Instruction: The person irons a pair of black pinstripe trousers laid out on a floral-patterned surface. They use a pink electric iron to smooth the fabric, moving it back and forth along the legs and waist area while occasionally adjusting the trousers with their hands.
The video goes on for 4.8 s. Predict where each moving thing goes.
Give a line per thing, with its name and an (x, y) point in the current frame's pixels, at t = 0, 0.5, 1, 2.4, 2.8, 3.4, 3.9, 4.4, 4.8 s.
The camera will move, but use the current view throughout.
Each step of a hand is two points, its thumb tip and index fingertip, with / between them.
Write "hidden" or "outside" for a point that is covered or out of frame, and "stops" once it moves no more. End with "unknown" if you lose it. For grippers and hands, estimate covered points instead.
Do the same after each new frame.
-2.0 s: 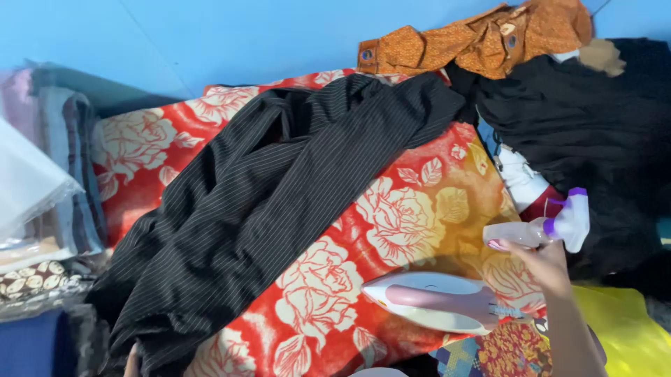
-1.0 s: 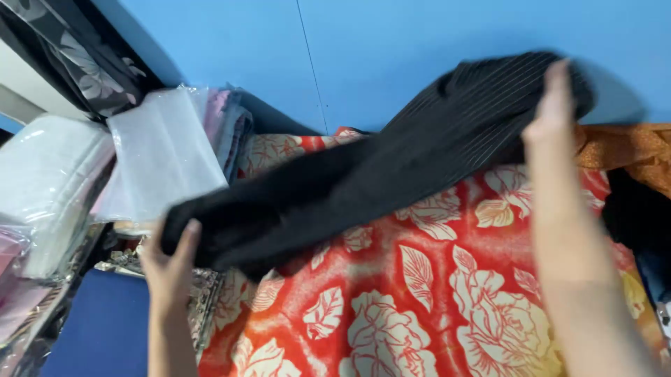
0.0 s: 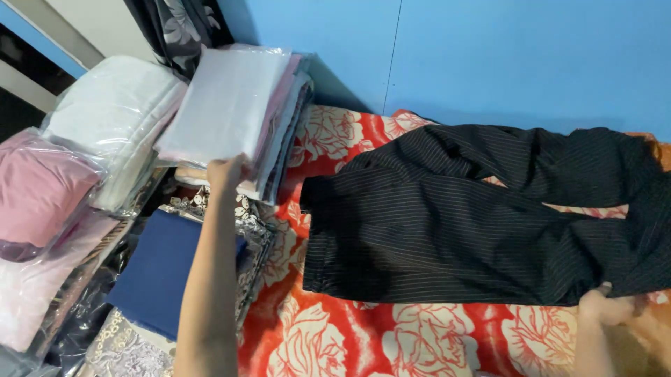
black pinstripe trousers: (472, 220) (462, 248) (420, 251) (440, 251) (464, 244) (473, 219) (483, 232) (488, 230) (465, 246)
translucent plastic bags: (225, 105) (260, 110) stops
left hand: (243, 159)/(244, 165) (318, 233)/(276, 219) (264, 219)/(247, 208) (301, 312)/(300, 285) (310, 287)/(280, 308) (309, 255)/(302, 250) (319, 197)/(315, 198) (343, 185)/(327, 182) (322, 152)/(322, 135)
right hand: (612, 282)/(630, 294) (646, 336)/(646, 325) (632, 343)/(627, 342) (593, 251)/(592, 246) (438, 190)/(444, 203) (406, 228)/(409, 221) (365, 275)/(361, 273) (352, 288)/(359, 261) (338, 299)/(339, 297)

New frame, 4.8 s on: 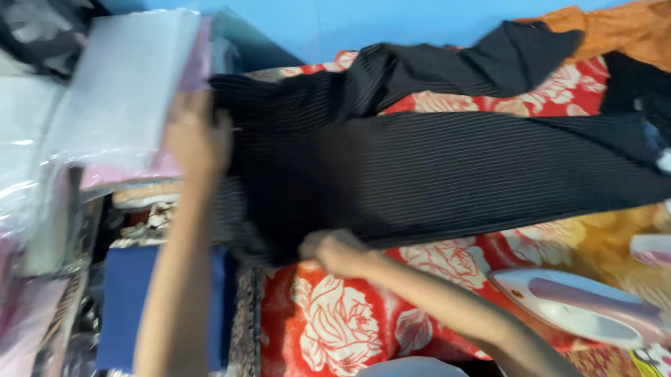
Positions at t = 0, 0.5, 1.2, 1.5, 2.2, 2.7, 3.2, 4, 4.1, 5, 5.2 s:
black pinstripe trousers: (404, 157) (372, 165) (366, 163) (350, 151) (355, 173) (375, 184) (359, 192) (360, 182) (346, 194) (392, 152) (392, 152)
left hand: (222, 118)/(212, 98) (314, 218)/(304, 188) (312, 253)/(312, 246) (287, 208)/(284, 207) (297, 275)/(303, 254) (374, 220)/(364, 196) (342, 176)/(320, 160) (330, 168)/(311, 171) (329, 168)/(309, 169) (378, 167)/(365, 139) (403, 171)/(386, 140)
right hand: (308, 257)/(308, 255) (491, 261)/(487, 247) (606, 195)/(659, 178) (636, 112)/(649, 130) (622, 145)/(666, 145) (616, 142)/(632, 151) (596, 123)/(602, 133) (493, 12)/(483, 10) unknown

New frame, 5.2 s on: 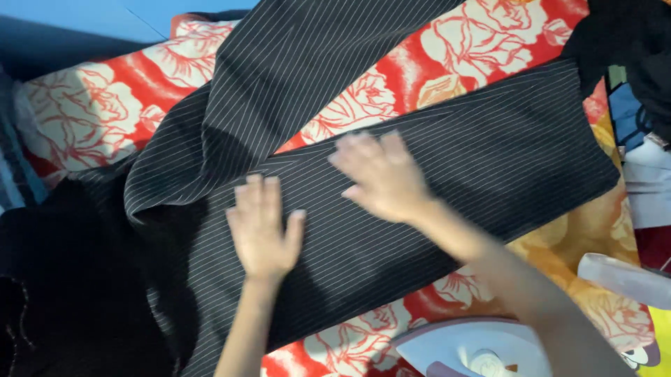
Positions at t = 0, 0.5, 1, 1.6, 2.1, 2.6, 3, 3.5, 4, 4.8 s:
black pinstripe trousers: (283, 194) (276, 192) (269, 197) stops
spray bottle with purple nozzle: (629, 280) (629, 280) (629, 280) (629, 280) (632, 261) (462, 290) (461, 281) (480, 282) (462, 313) outside
left hand: (301, 213)/(273, 179) (284, 234)/(250, 211) (340, 232)/(315, 203) (260, 268)/(224, 254) (268, 273)/(231, 262) (280, 313)/(245, 306) (248, 244)/(223, 224) (222, 228)/(204, 204) (223, 334)/(190, 324) (316, 314)/(285, 297)
right hand: (350, 187)/(340, 154) (575, 62)/(593, 77) (366, 234)/(364, 205) (508, 205)/(533, 183) (640, 235)/outside (430, 278)/(423, 271) (429, 276)/(423, 263) (459, 276)/(448, 255) (439, 309)/(431, 294) outside

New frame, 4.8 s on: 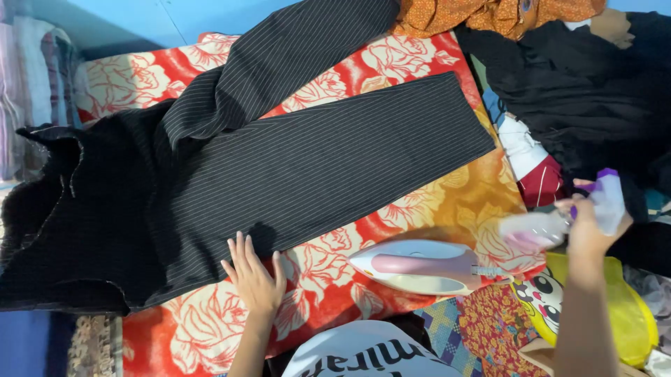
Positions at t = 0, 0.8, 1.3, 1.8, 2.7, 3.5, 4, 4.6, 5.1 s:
pink and white electric iron: (417, 267) (402, 267) (347, 194) (335, 194) (276, 141) (323, 142) (349, 184) (345, 180) (271, 225)
spray bottle with purple nozzle: (561, 222) (514, 210) stops
left hand: (277, 255)/(248, 237) (272, 247)/(254, 228) (273, 248)/(253, 227) (278, 248)/(244, 230) (281, 244)/(247, 226) (281, 245)/(246, 228) (271, 245)/(240, 231) (214, 264)/(191, 258) (213, 263)/(189, 254)
right hand: (576, 200)/(591, 189) (378, 245)/(404, 247) (319, 190)/(346, 182) (315, 198)/(334, 180) (249, 142)/(254, 125) (297, 136)/(301, 128) (327, 186)/(329, 174) (322, 181)/(325, 171) (245, 234)/(249, 223)

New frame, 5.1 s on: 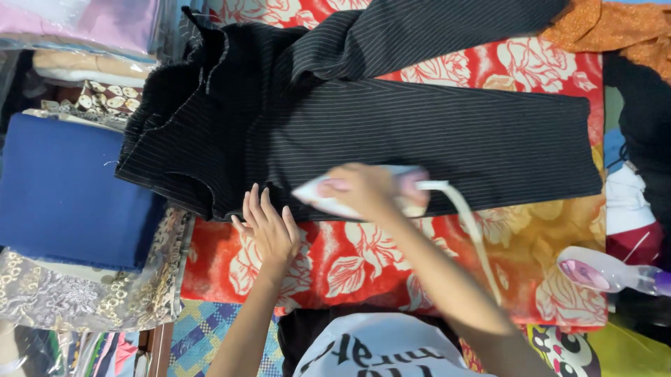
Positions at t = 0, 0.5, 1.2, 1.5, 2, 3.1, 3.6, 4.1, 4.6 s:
pink and white electric iron: (363, 192) (470, 183) (336, 164) (455, 160) (456, 153) (355, 137) (365, 120) (368, 134) (340, 129)
left hand: (287, 205)/(268, 188) (315, 217)/(311, 193) (314, 213)/(307, 202) (346, 176)/(330, 155) (367, 177)/(341, 149) (324, 178)/(285, 155) (321, 175)/(284, 156) (316, 175)/(282, 156) (318, 184)/(281, 156)
right hand: (329, 190)/(334, 180) (444, 168)/(451, 160) (299, 154)/(308, 147) (431, 138)/(436, 133) (436, 144)/(441, 131) (328, 134)/(329, 121) (340, 112)/(348, 101) (345, 127)/(351, 116) (309, 119)/(319, 111)

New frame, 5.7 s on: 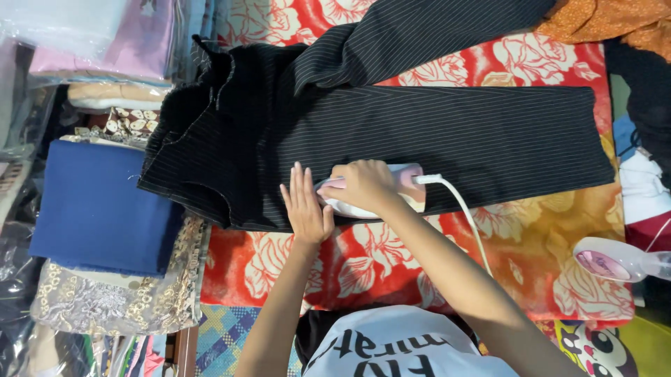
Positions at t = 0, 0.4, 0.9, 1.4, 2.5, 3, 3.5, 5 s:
pink and white electric iron: (370, 190) (483, 181) (461, 144) (440, 107) (392, 148) (426, 129) (501, 152) (373, 147)
left hand: (331, 205)/(309, 168) (386, 186)/(366, 159) (395, 184)/(365, 160) (395, 181)/(364, 155) (362, 194)/(322, 168) (361, 195)/(322, 169) (359, 196)/(318, 171) (356, 196)/(314, 173)
right hand: (329, 193)/(338, 184) (455, 167)/(460, 159) (436, 131)/(445, 120) (407, 86)/(421, 80) (358, 137)/(367, 130) (396, 109)/(405, 107) (475, 123)/(489, 125) (337, 139)/(344, 130)

